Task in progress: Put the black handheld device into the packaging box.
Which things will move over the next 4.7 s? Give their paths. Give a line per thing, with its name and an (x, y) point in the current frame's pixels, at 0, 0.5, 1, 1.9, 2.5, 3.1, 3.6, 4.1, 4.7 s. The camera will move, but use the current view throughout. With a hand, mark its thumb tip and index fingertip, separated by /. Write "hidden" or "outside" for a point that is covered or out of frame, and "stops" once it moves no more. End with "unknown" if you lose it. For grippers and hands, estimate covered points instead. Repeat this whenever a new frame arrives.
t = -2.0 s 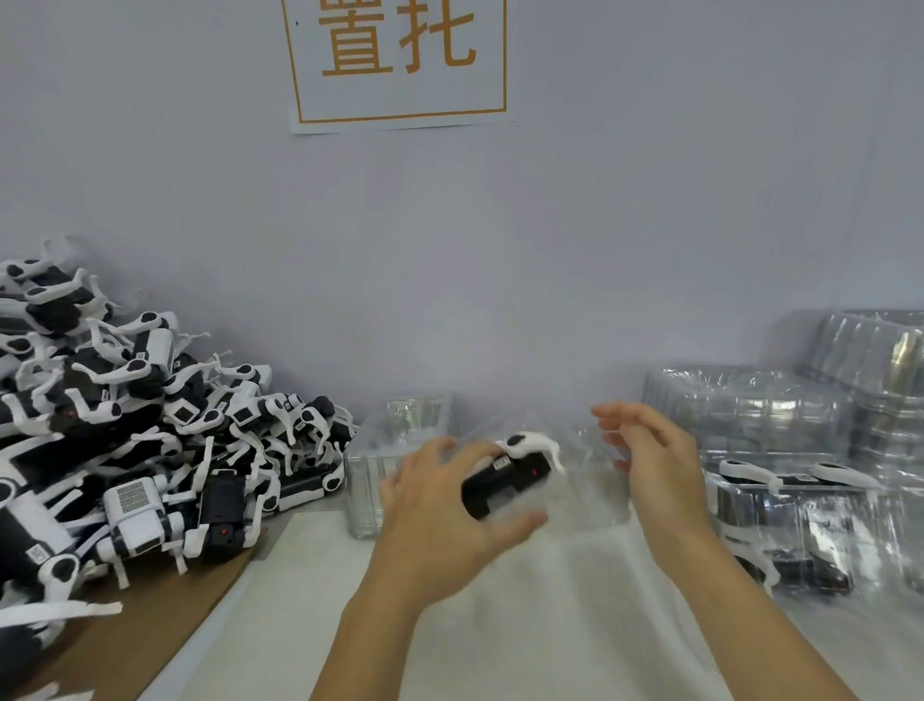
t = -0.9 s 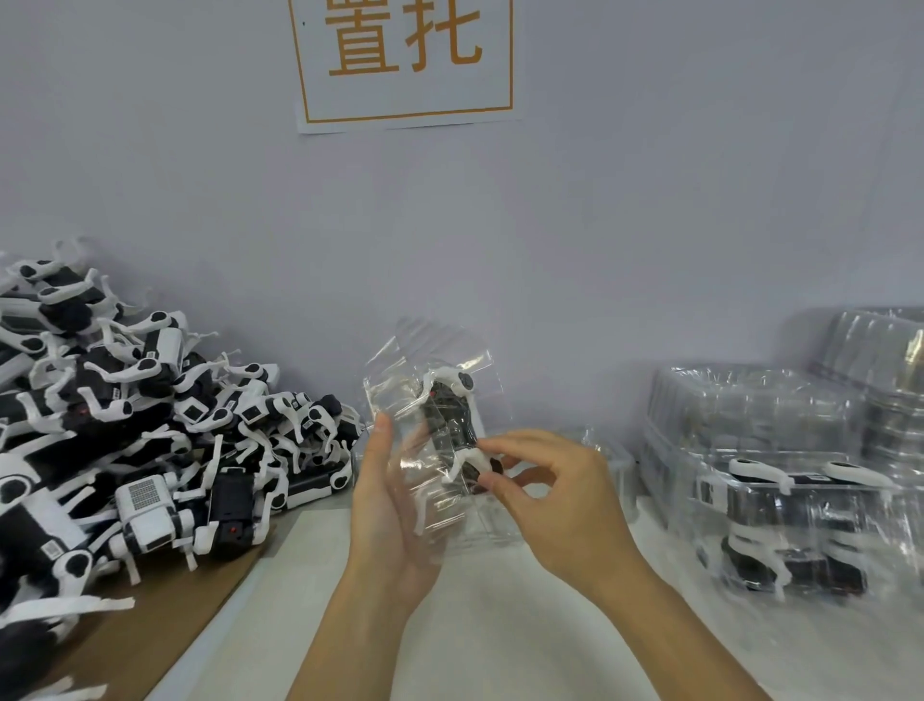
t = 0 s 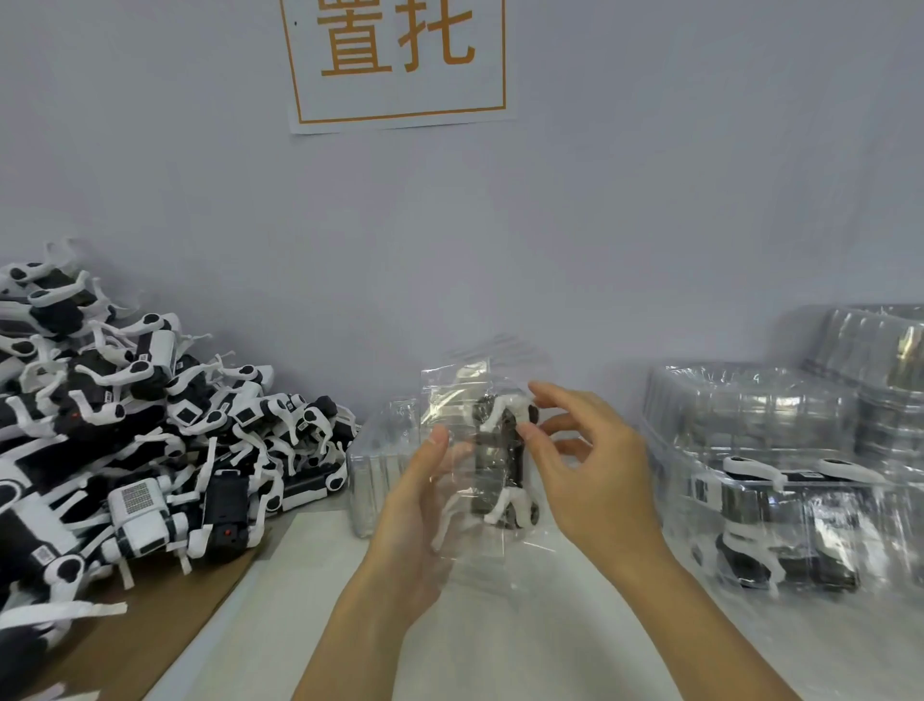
black and white robot dog toy: (500, 460) (507, 461) (497, 464) (532, 491) (561, 565) (549, 474) (680, 376) (812, 426) (816, 425)
clear plastic packaging tray: (488, 463) (492, 474) (502, 473) (537, 488) (564, 567) (569, 469) (695, 380) (821, 439) (816, 433)
left hand: (461, 426)/(486, 444) (462, 440)/(496, 455) (496, 450)/(495, 442) (565, 570)/(537, 466) (598, 636)/(571, 525) (605, 526)/(555, 445) (752, 421)/(683, 359) (905, 430)/(835, 404) (706, 376)/(661, 379)
right hand: (524, 421)/(526, 386) (530, 422)/(530, 394) (561, 417)/(544, 401) (544, 452)/(565, 435) (560, 527)/(554, 478) (582, 422)/(575, 370) (745, 329)/(730, 308) outside/(895, 372) outside/(911, 395)

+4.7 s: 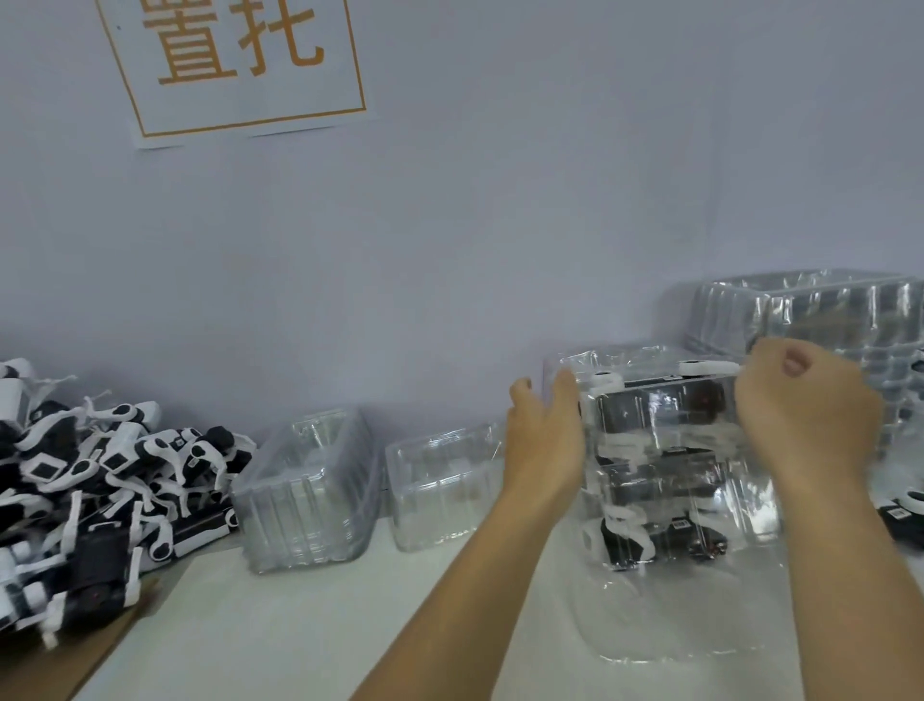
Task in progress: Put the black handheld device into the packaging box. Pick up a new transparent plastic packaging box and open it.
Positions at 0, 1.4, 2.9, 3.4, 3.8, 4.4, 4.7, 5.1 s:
clear plastic packaging tray: (661, 412) (616, 416) stops
small stack of clear plastic trays: (446, 484) (399, 444) (390, 456) (338, 427) (356, 442) (443, 478) (453, 514) (437, 473)
clear plastic packaging tray: hidden hidden hidden (430, 402) (464, 347) (453, 296) (432, 311) (438, 330)
left hand: (563, 368)/(535, 373) (380, 457)/(389, 473) (426, 479)/(376, 457) (378, 456)/(321, 439) (398, 467)/(328, 443) (414, 548)/(451, 480) (466, 527)/(438, 545) (431, 501)/(445, 490)
right hand: (776, 350)/(736, 366) (456, 439)/(463, 425) (430, 477)/(409, 484) (474, 402)/(450, 417) (521, 345)/(493, 351) (511, 319)/(483, 322) (511, 321)/(483, 323) (512, 337)/(482, 341)

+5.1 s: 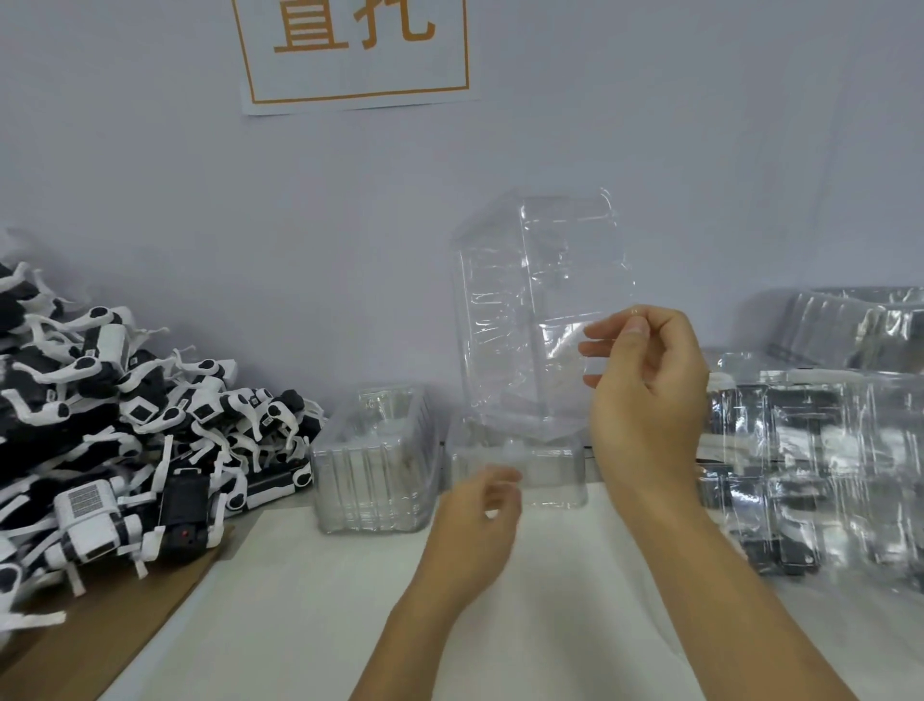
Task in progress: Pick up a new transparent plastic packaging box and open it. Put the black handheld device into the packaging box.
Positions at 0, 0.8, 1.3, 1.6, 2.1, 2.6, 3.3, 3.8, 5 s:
clear plastic packaging tray: (546, 311) (451, 403) (472, 497) (486, 551) stops
black and white robot dog toy: hidden hidden hidden hidden hidden (268, 414) (304, 537) stops
left hand: (511, 482)/(524, 473) (392, 402)/(374, 376) (423, 455)/(385, 425) (356, 423)/(361, 414) (260, 417)/(281, 361) (267, 435)/(270, 398) (133, 408)/(69, 322) (207, 455)/(184, 433) (80, 385)/outside
right hand: (637, 322)/(609, 324) (545, 410)/(537, 379) (523, 484)/(551, 444) (528, 506)/(569, 469) (528, 486)/(555, 439) (527, 484)/(546, 445) (517, 486)/(531, 450) (509, 489)/(525, 456) (512, 511)/(520, 474)

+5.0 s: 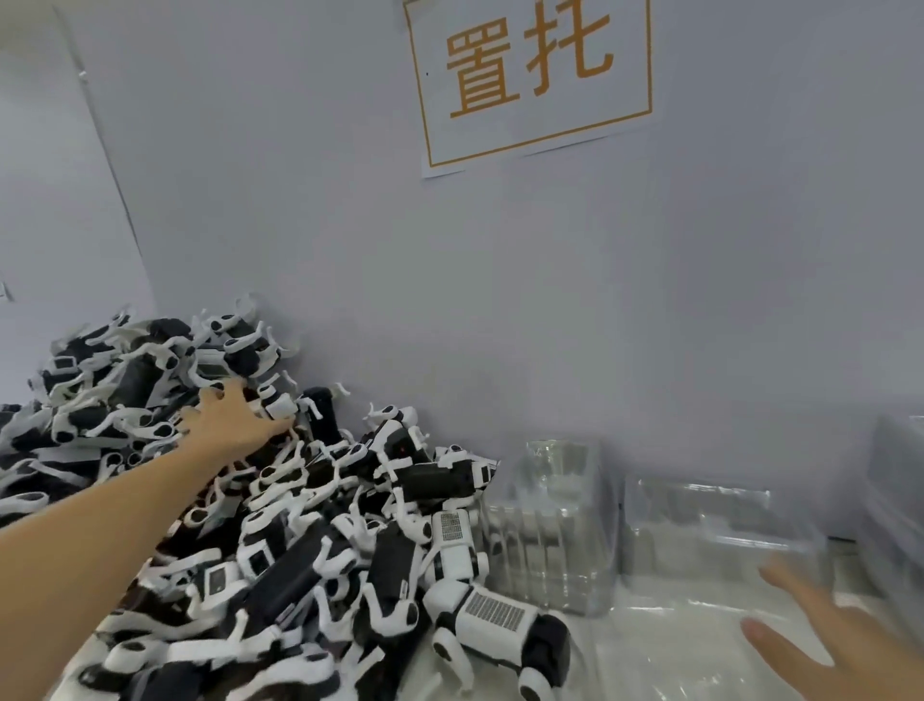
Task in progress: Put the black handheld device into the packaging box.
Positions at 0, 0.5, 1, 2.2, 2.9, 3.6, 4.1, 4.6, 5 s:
black and white robot dog toy: (498, 629) (498, 629) (498, 629) (534, 651) (626, 401) (679, 568) (737, 544) (726, 505) (739, 523)

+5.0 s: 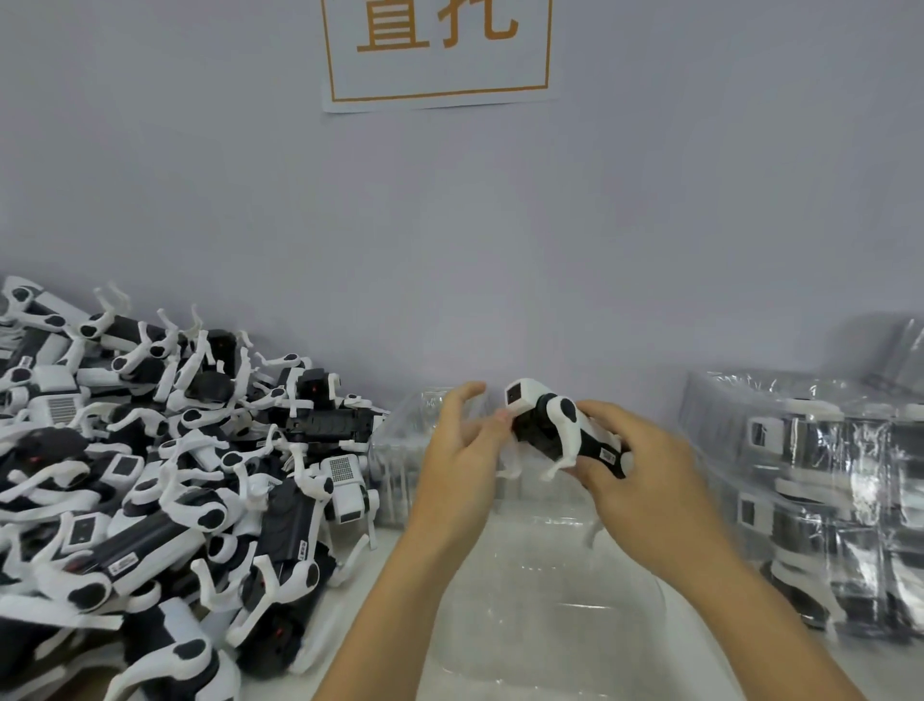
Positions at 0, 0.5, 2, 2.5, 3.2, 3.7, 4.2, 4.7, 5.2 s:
black and white robot dog toy: (566, 431) (532, 504) (533, 529) (531, 542) (532, 548) (534, 548) (542, 547) stops
left hand: (506, 412)/(506, 390) (462, 503)/(473, 507) (478, 491)/(468, 499) (475, 508)/(464, 497) (469, 529)/(465, 506) (498, 515)/(472, 501) (490, 503)/(464, 491) (501, 506)/(471, 497) (506, 508)/(469, 495)
right hand: (558, 455)/(555, 425) (522, 526)/(520, 486) (520, 547)/(496, 514) (525, 553)/(508, 519) (491, 531)/(487, 514) (492, 542)/(489, 535) (568, 518)/(570, 496) (571, 512)/(579, 511) (587, 523)/(626, 550)

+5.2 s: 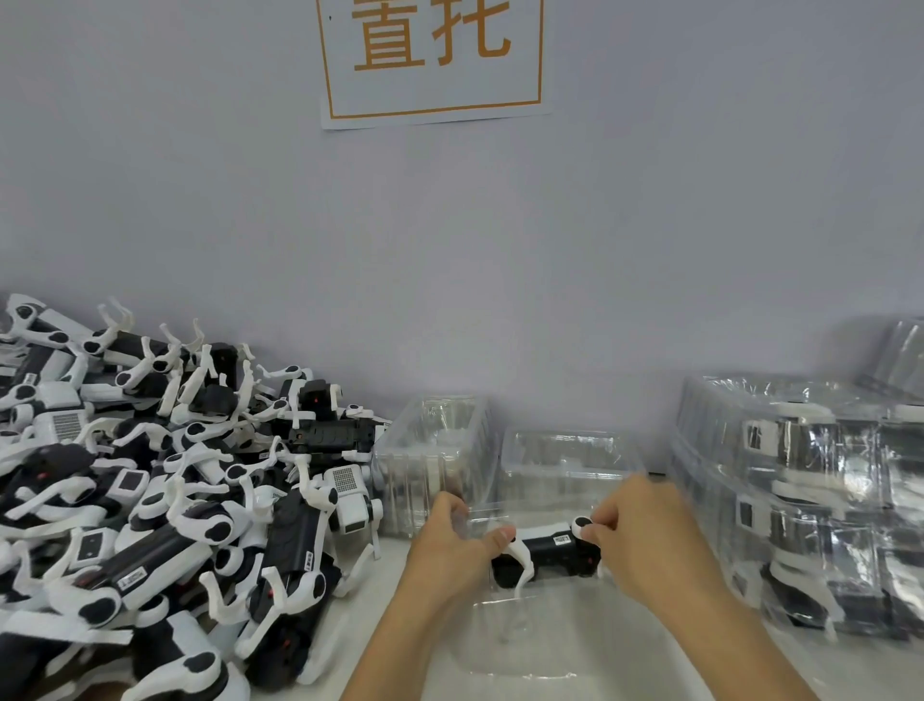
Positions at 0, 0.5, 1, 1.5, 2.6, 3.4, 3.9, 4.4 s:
left hand: (508, 515)/(471, 503) (508, 512)/(469, 499) (492, 498)/(472, 509) (479, 500)/(471, 504) (475, 501)/(479, 509) (510, 510)/(471, 499) stops
right hand: (588, 528)/(627, 554) (554, 510)/(549, 488) (513, 535)/(508, 535) (562, 527)/(540, 520) (524, 535)/(504, 533) (597, 539)/(562, 560) (585, 559)/(541, 559) (584, 558)/(516, 574)

